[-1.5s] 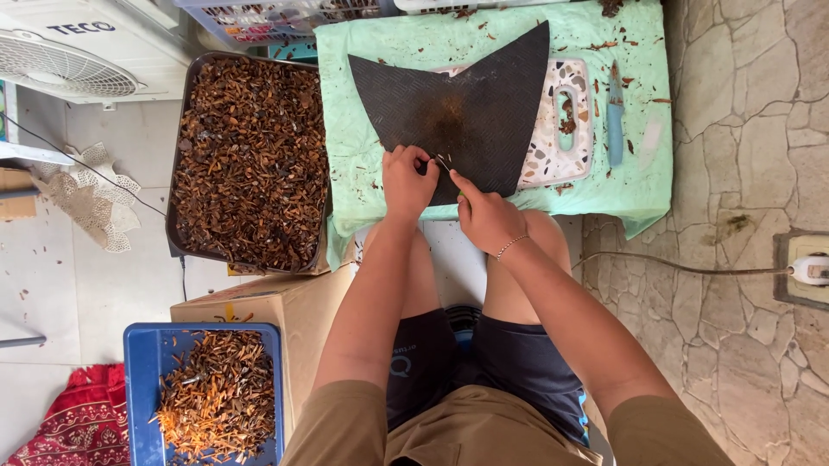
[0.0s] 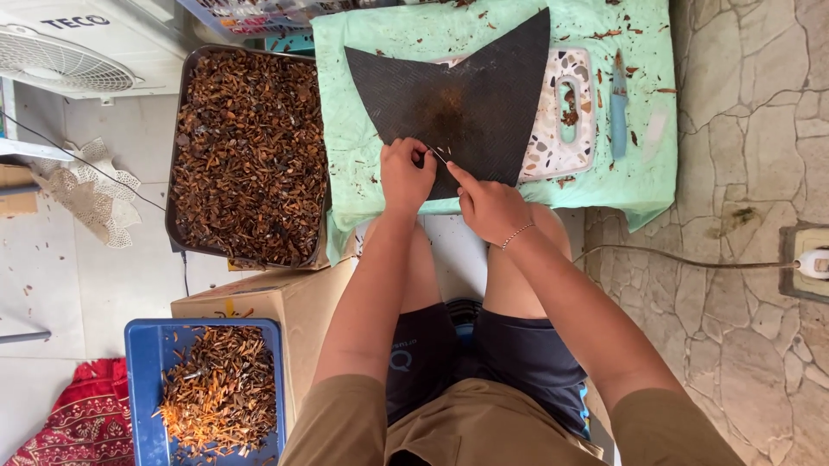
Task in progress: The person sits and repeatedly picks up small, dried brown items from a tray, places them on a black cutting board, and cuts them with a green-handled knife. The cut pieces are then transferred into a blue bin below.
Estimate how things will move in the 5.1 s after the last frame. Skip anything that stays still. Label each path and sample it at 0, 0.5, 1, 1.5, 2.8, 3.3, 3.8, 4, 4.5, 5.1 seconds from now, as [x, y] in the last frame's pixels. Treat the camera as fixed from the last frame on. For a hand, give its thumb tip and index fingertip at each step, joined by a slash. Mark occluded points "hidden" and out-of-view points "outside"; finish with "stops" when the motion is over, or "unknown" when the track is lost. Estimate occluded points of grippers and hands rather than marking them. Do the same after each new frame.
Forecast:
green-handled knife: [449, 164] [451, 166] [449, 169] [449, 168] [456, 165] [460, 163] [456, 166] [457, 165] [497, 133] [492, 117]
right hand: [467, 192]/[451, 168] [467, 191]/[449, 168] [466, 193]/[448, 172] [465, 191]/[449, 170] [470, 193]/[456, 169] [473, 190]/[461, 168] [469, 191]/[457, 171] [470, 188]/[457, 168] [499, 158]/[502, 129] [488, 158]/[499, 120]

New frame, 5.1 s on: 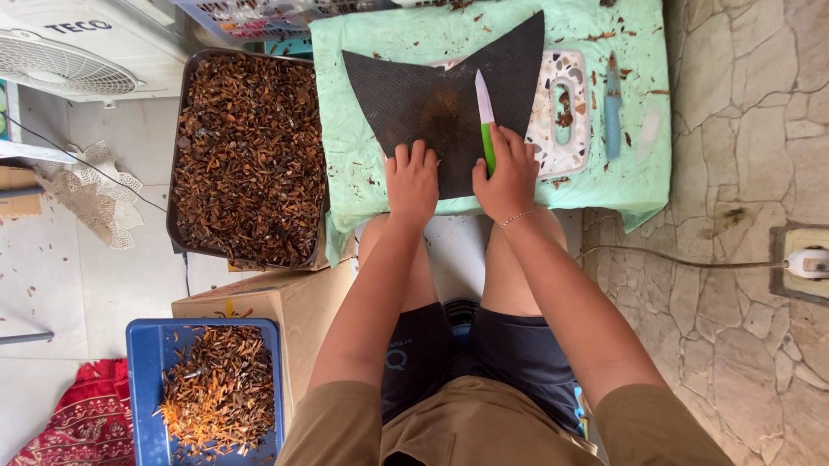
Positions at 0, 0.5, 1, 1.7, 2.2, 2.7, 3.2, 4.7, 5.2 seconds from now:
small dried brown piece: hidden hidden hidden hidden hidden hidden [282, 197] [246, 224] [294, 173]
left hand: [435, 160]/[428, 164] [427, 164]/[424, 165] [259, 315]/[263, 311] [218, 426]/[218, 424] [236, 261]/[238, 256] [275, 199]/[275, 176] [277, 203]/[276, 200] [237, 221]/[237, 218] [295, 180]/[290, 175]
right hand: [482, 163]/[492, 126] [503, 170]/[529, 130] [510, 167]/[530, 130] [511, 164]/[524, 130] [509, 160]/[527, 124] [511, 157]/[531, 121] [512, 158]/[533, 122] [507, 162]/[518, 130] [493, 170]/[505, 137]

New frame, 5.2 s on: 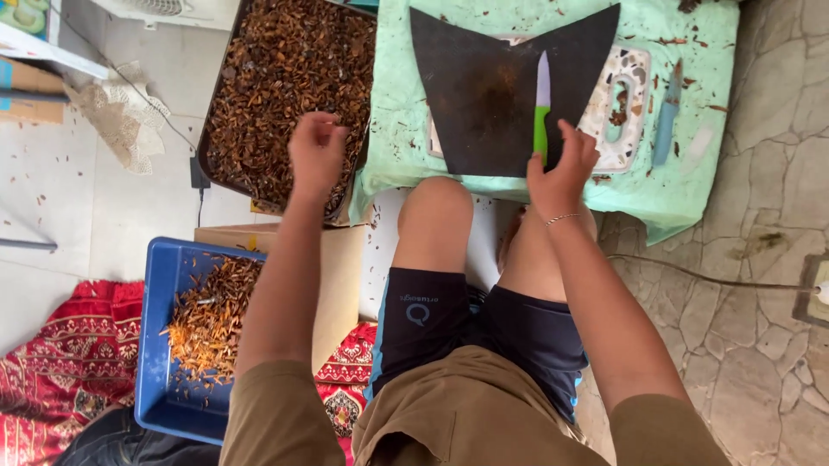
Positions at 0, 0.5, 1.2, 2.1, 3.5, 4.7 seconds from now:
green-handled knife: [541, 109] [539, 112] [506, 148] [502, 141] stops
small dried brown piece: [339, 122] [483, 128] stops
left hand: [339, 129]/[335, 123] [482, 130]/[484, 128] [470, 128]/[474, 120] [476, 131]/[475, 130] stops
right hand: [538, 156]/[559, 124] [533, 159]/[532, 130] [509, 178]/[507, 144] [510, 177]/[504, 143] [506, 178]/[503, 140] [502, 178]/[497, 141]

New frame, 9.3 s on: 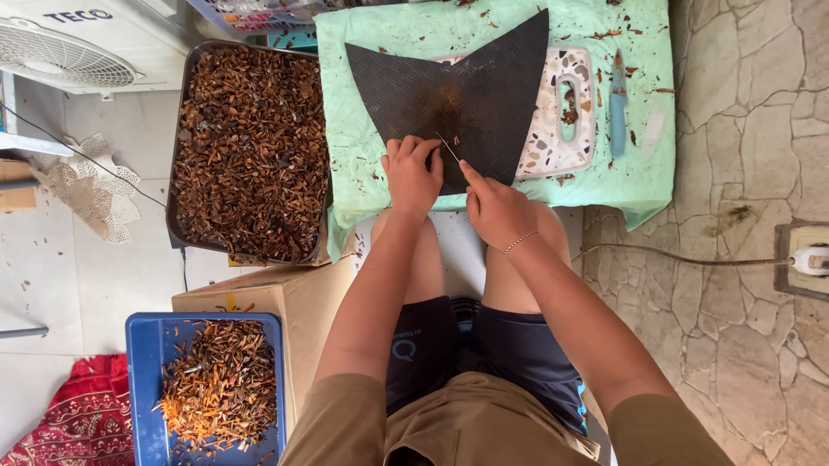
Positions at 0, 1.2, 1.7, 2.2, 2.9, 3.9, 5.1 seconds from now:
green-handled knife: [461, 163] [477, 157] [460, 167] [470, 151] [491, 118] stops
left hand: [435, 150]/[439, 148] [427, 157]/[426, 153] [432, 153]/[434, 153] [439, 151]/[433, 147] [444, 149]/[439, 150] [428, 145]/[428, 145] [225, 391]/[218, 394]
right hand: [475, 193]/[460, 165] [483, 185]/[479, 159] [470, 194]/[460, 170] [474, 181]/[469, 151] [486, 154]/[495, 119] [487, 160]/[501, 121] [500, 159]/[517, 123]

